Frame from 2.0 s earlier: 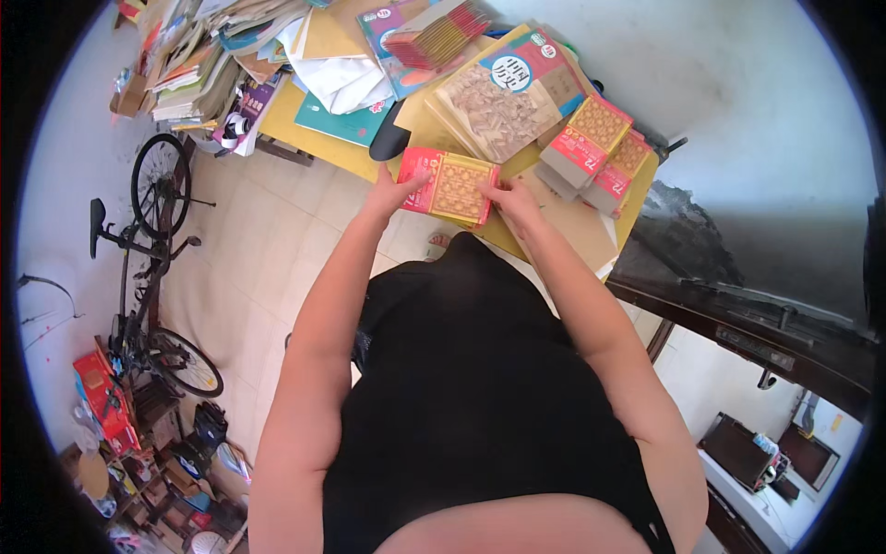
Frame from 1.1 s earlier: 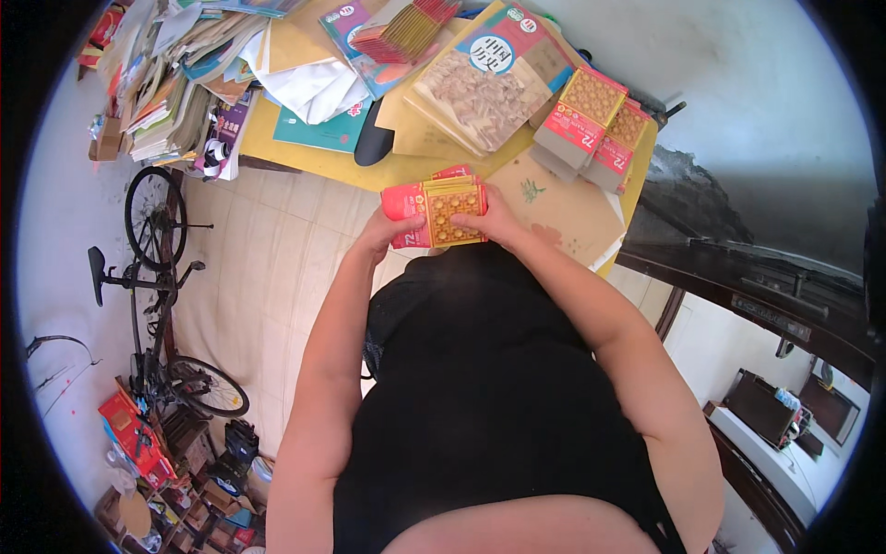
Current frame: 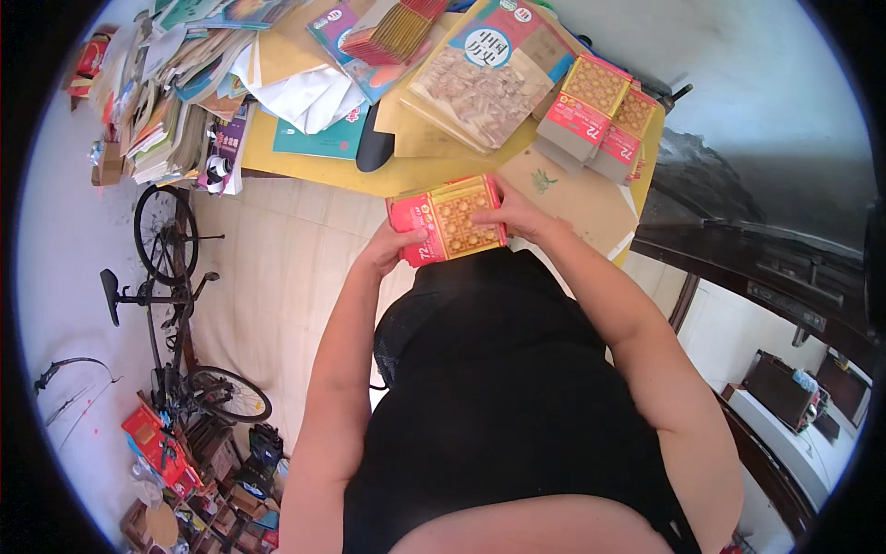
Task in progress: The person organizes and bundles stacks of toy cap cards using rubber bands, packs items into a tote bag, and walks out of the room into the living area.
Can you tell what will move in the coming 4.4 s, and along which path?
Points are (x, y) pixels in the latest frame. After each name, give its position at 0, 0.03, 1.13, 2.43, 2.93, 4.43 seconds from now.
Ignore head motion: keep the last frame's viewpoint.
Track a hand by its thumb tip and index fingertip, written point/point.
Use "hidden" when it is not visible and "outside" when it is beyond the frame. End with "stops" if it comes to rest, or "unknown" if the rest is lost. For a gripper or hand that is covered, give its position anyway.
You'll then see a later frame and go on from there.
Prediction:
stack of red and yellow toy cap cards: (446, 220) (447, 220) (446, 188) (457, 183) (458, 187) (447, 188)
left hand: (425, 232)/(427, 209) (427, 232)/(428, 208) (432, 215)/(405, 146) (430, 206)/(421, 145) (438, 220)/(461, 170) (458, 208)/(463, 172)
right hand: (469, 222)/(470, 179) (470, 222)/(469, 180) (465, 229)/(502, 152) (459, 214)/(494, 161) (464, 217)/(494, 163) (485, 153)/(483, 137)

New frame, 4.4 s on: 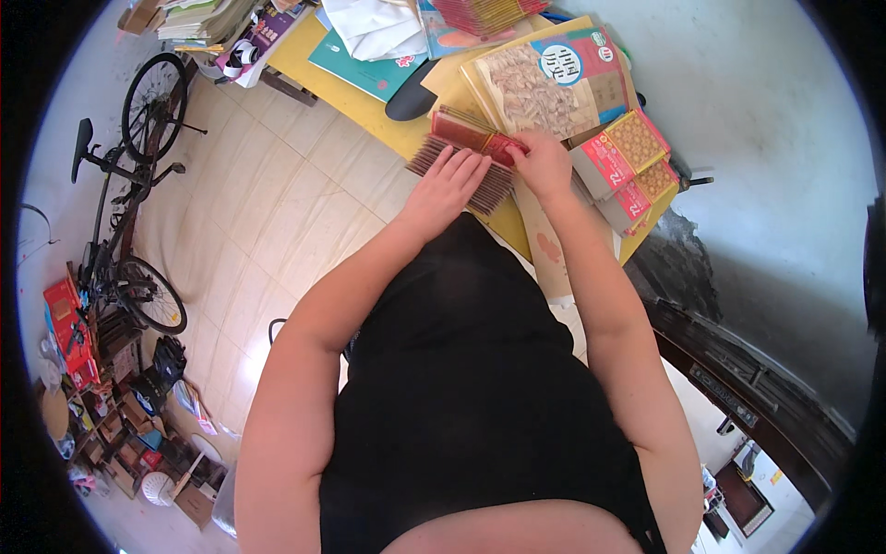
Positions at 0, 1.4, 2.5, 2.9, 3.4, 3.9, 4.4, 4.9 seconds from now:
single red and yellow toy cap card: (475, 136) (495, 122) (509, 128) (492, 148) (485, 151) (481, 138) stops
right hand: (510, 153)/(515, 138) (547, 131)/(542, 124) (514, 106)/(479, 73) (496, 143)/(486, 112) (512, 157)/(516, 139) (514, 140)/(507, 142) (501, 161)/(509, 141) (505, 158)/(513, 140)

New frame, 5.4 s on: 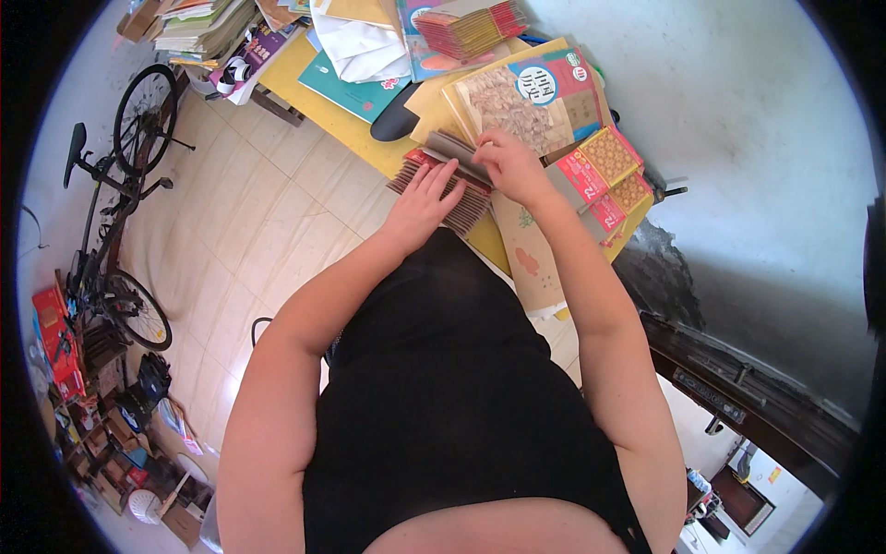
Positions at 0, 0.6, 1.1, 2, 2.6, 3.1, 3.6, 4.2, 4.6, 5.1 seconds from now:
stack of red and yellow toy cap cards: (443, 188) (444, 187) (450, 184) (461, 186) (436, 189) (432, 182) (429, 192) (435, 198) (435, 190) (558, 129)
single red and yellow toy cap card: (457, 151) (462, 144) (530, 111) (601, 164) stops
left hand: (441, 209)/(460, 185) (445, 206)/(463, 182) (441, 208)/(464, 179) (434, 202)/(463, 136) (417, 214)/(451, 161) (400, 203)/(405, 120) (406, 206)/(412, 147) (405, 202)/(420, 164) (405, 195)/(412, 161) (531, 147)/(527, 91)
right hand: (484, 167)/(483, 165) (504, 151)/(505, 146) (534, 114)/(529, 109) (479, 201)/(488, 157) (434, 230)/(487, 165) (442, 218)/(475, 171) (437, 227)/(477, 177) (440, 225)/(480, 183) (436, 219)/(479, 181) (541, 172)/(549, 148)

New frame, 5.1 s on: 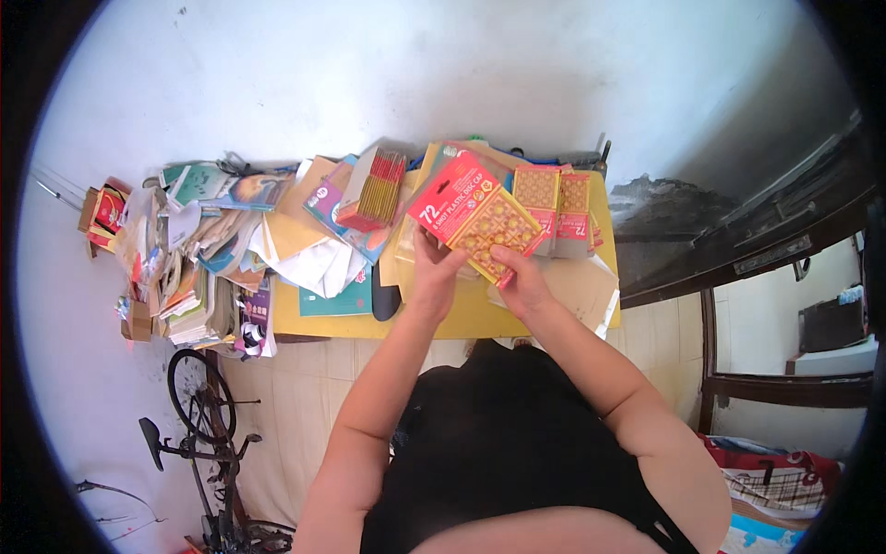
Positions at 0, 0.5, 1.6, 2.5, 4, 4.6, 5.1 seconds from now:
stack of red and yellow toy cap cards: (475, 219) (487, 215) (467, 187) (483, 194) (450, 185) (450, 181) (487, 208)
left hand: (465, 253)/(436, 213) (501, 248)/(478, 210) (490, 204)/(429, 192) (517, 236)/(451, 201) (406, 177)/(447, 165) (398, 179)/(442, 158) (449, 193)/(478, 187)
right hand: (491, 258)/(486, 233) (496, 265)/(497, 227) (505, 250)/(535, 192) (508, 257)/(525, 203) (510, 261)/(492, 230) (524, 245)/(524, 180) (564, 220)/(552, 164)

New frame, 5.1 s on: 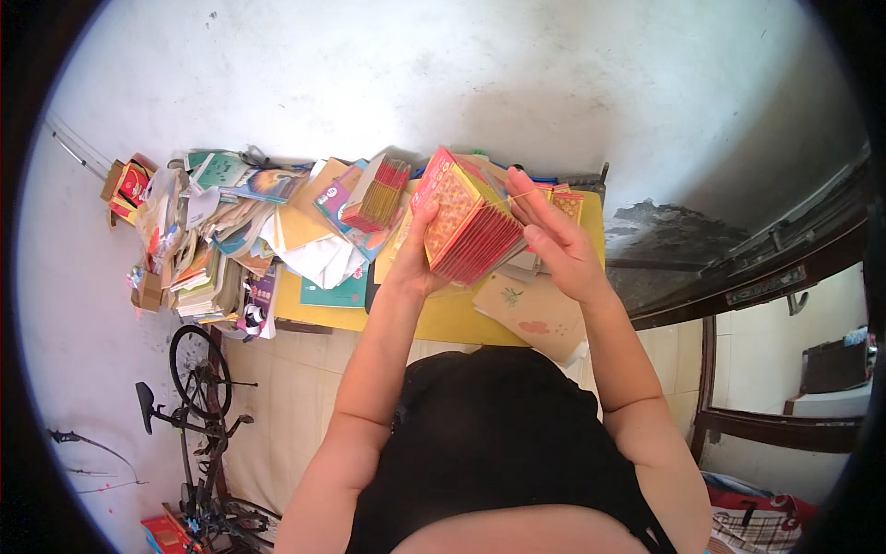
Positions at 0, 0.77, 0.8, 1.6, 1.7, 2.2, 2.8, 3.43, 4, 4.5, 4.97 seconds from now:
stack of red and yellow toy cap cards: (468, 219) (466, 234) (466, 237) (500, 246) (497, 254) (446, 302) (456, 314) (455, 319) (452, 318) (479, 285) (494, 286)
left hand: (431, 203)/(463, 200) (446, 241)/(458, 226) (450, 243)/(460, 227) (470, 281)/(445, 234) (461, 277)/(442, 236) (437, 329)/(413, 275) (430, 331)/(427, 295) (424, 326)/(432, 298) (422, 328)/(427, 297) (436, 274)/(415, 248) (406, 218)/(363, 187)
right hand: (530, 233)/(521, 181) (536, 244)/(517, 234) (534, 244)/(517, 235) (536, 258)/(512, 243) (529, 264)/(508, 249) (476, 330)/(457, 274) (476, 336)/(473, 281) (460, 340)/(477, 289) (461, 346)/(474, 293) (502, 291)/(492, 282) (520, 295)/(511, 288)

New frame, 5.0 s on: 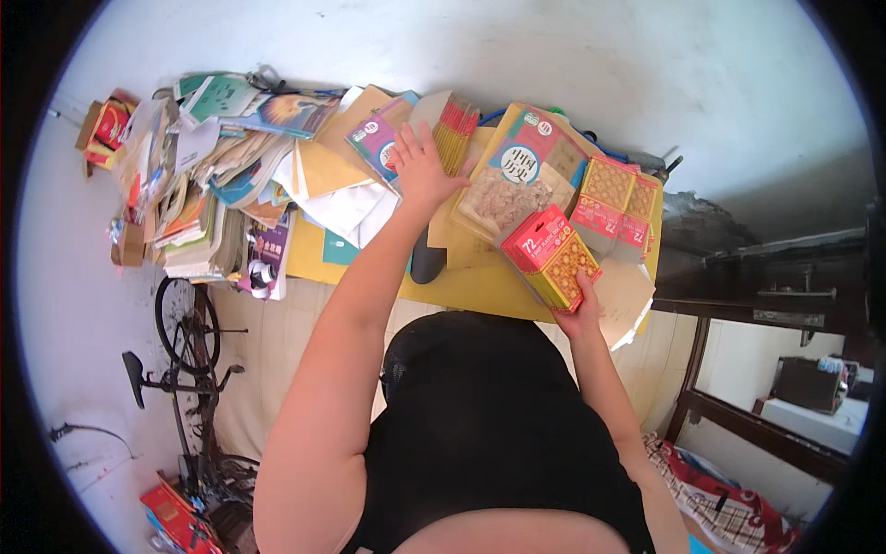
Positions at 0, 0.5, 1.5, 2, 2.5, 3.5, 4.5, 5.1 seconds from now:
stack of red and yellow toy cap cards: (551, 258) (511, 285) (506, 179) (453, 186) (436, 218) (416, 149) (418, 110) (410, 117)
banded bundle of toy cap cards: (447, 132) (411, 123) (425, 193) (414, 206) (425, 155) (410, 192) (403, 152) (402, 154)
left hand: (466, 169)/(418, 125) (405, 148)/(384, 124) (429, 240)/(411, 208) (424, 233)/(413, 212) (397, 199)/(421, 208) (379, 148)/(384, 132) (393, 126)/(398, 119) (369, 121)/(341, 115)
right hand: (580, 274)/(567, 262) (524, 306)/(554, 261) (542, 194)/(520, 184) (487, 200)/(489, 200) (446, 184)/(433, 193) (429, 148)/(433, 147) (407, 127)/(439, 128) (584, 218)/(618, 222)

